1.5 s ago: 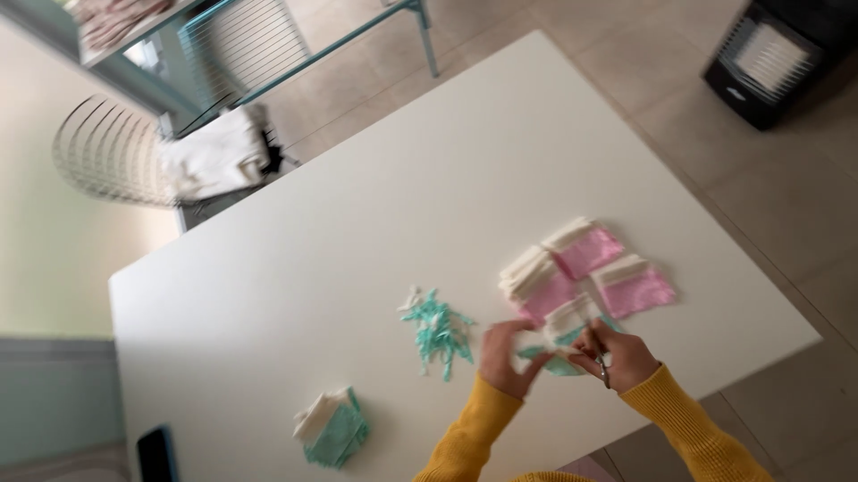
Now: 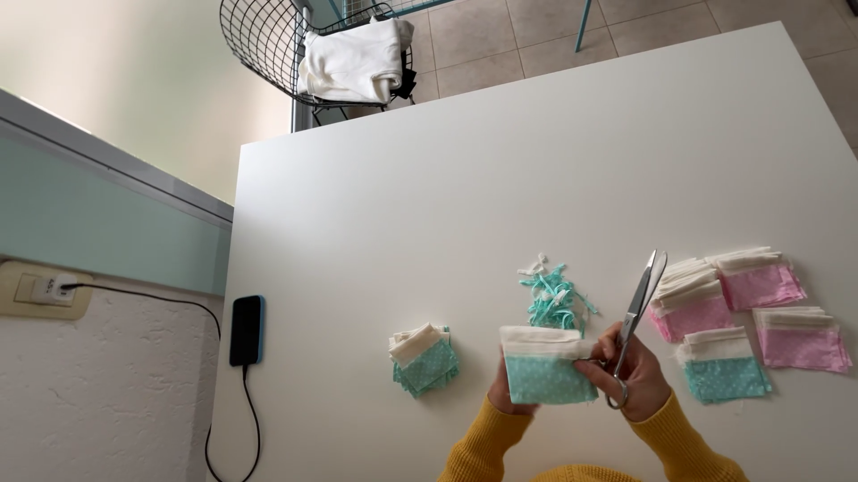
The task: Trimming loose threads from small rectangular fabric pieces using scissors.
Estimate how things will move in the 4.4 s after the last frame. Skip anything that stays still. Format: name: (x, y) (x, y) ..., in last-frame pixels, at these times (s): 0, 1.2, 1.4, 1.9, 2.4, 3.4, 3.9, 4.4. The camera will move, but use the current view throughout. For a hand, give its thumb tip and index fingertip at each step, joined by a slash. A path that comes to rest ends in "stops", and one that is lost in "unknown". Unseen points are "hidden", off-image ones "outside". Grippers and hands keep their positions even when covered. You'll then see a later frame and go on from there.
metal scissors: (631, 321) (579, 408) (577, 404) (575, 400) (575, 396) (568, 384) (568, 379) (576, 331)
teal and white fabric piece: (547, 366) (517, 347) (516, 345) (516, 345) (519, 353) (522, 359) (524, 359) (521, 368)
left hand: (500, 348)/(540, 340) (500, 352)/(510, 328) (499, 349)/(508, 322) (501, 347)/(510, 317) (503, 354)/(515, 326) (506, 358)/(517, 333) (510, 360)/(520, 331) (492, 386)/(509, 351)
right hand: (584, 369)/(610, 356) (561, 443)/(563, 412) (561, 442)/(568, 416) (562, 441)/(575, 427) (559, 435)/(569, 418) (549, 419)/(560, 408) (548, 412)/(563, 411) (559, 364)/(556, 351)

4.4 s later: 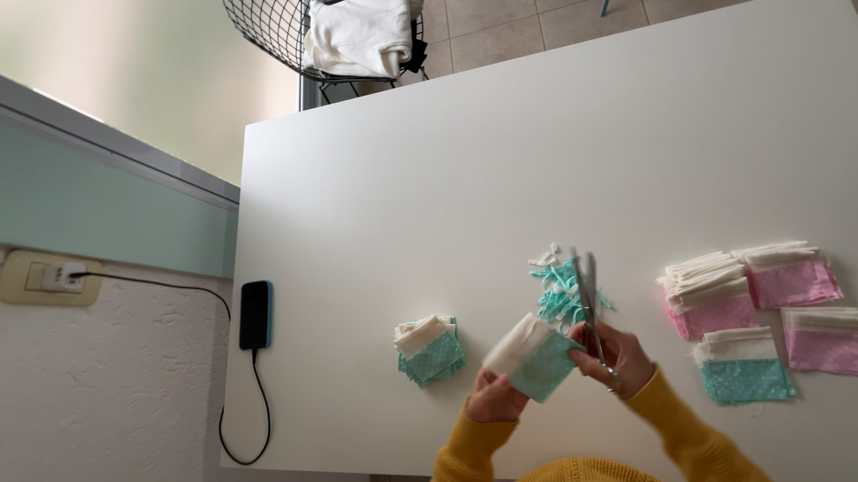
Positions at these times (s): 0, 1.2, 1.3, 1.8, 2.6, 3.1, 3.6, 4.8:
metal scissors: (593, 321) (601, 312) (609, 310) (592, 405) (593, 404) (594, 403) (594, 395) (591, 377)
teal and white fabric piece: (534, 357) (554, 367) (549, 364) (537, 342) (533, 344) (535, 343) (541, 352) (548, 358)
left hand: (504, 376)/(521, 340) (537, 366)/(552, 362) (532, 358)/(547, 358) (514, 341)/(527, 337) (508, 342)/(521, 341) (509, 343)/(523, 338) (515, 351)/(530, 348) (526, 355)/(540, 358)
right hand: (573, 354)/(570, 340) (565, 361)/(583, 344) (572, 356)/(588, 339) (574, 445)/(582, 416) (575, 439)/(589, 418) (577, 438)/(595, 424) (575, 432)/(587, 410) (571, 406)/(586, 399)

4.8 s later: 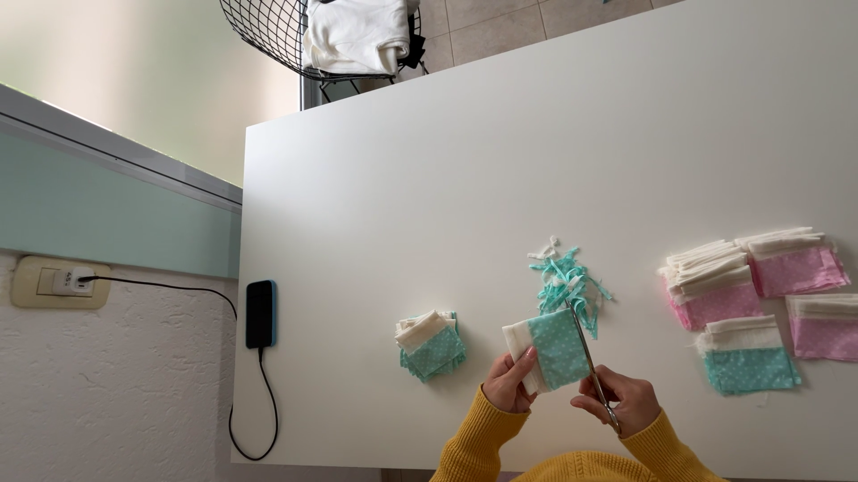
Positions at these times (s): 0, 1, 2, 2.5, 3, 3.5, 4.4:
metal scissors: (593, 371) (631, 375) (769, 376) (675, 357) (652, 319) (615, 356) (599, 396)
teal and white fabric piece: (547, 352) (431, 348) stops
teal and white fabric piece: (748, 355) (748, 355) (778, 361) (721, 350) (571, 362) (509, 359) (513, 343)
left hand: (527, 351)/(541, 353) (526, 325)/(527, 321) (684, 356)/(683, 344) (684, 409)/(665, 339) (539, 361)/(553, 321) (492, 329)/(519, 321) (491, 322)/(515, 317)
right hand: (573, 401)/(588, 393) (605, 389)/(609, 383) (731, 371)/(759, 378) (648, 355)/(668, 350) (599, 355)/(629, 348) (597, 387)/(601, 374) (588, 441)/(600, 424)

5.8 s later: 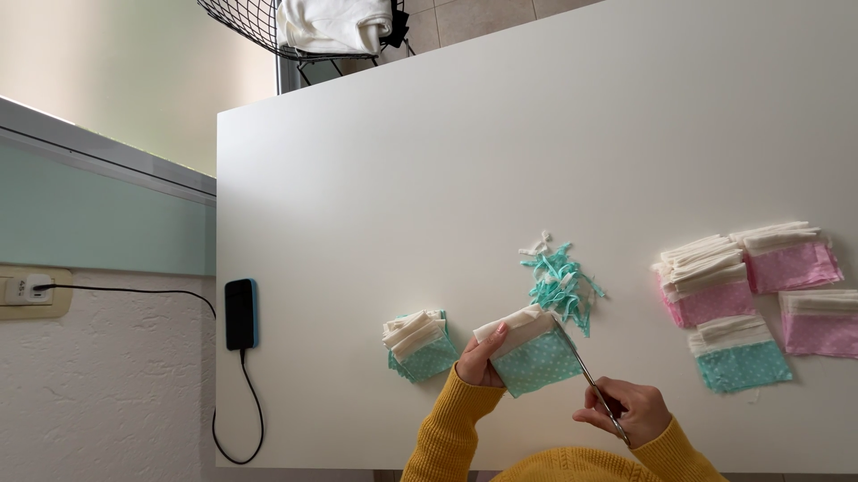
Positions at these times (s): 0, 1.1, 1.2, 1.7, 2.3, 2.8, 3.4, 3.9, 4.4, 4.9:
metal scissors: (590, 380) (592, 351) (596, 333) (541, 327) (598, 368) (579, 383) (579, 384) (579, 380) (579, 370) (581, 370)
teal and white fabric piece: (528, 349) (520, 339) (519, 339) (526, 311) (513, 321) (514, 322) (515, 323) (520, 329) (525, 331) (533, 342)
left hand: (498, 325)/(527, 322) (497, 315)/(522, 308) (493, 314)/(521, 305) (483, 326)/(522, 315) (490, 316)/(503, 308) (491, 320)/(507, 310) (490, 321)/(508, 310) (496, 325)/(512, 314) (502, 327)/(520, 316) (509, 334)/(527, 326)
right hand: (577, 414)/(594, 405) (578, 377)/(579, 375) (576, 360)/(572, 348) (532, 329)/(529, 311) (580, 410)/(581, 390) (563, 420)/(572, 405) (562, 416)/(577, 410) (563, 414)/(577, 405) (560, 400)/(576, 395) (563, 402)/(575, 394)

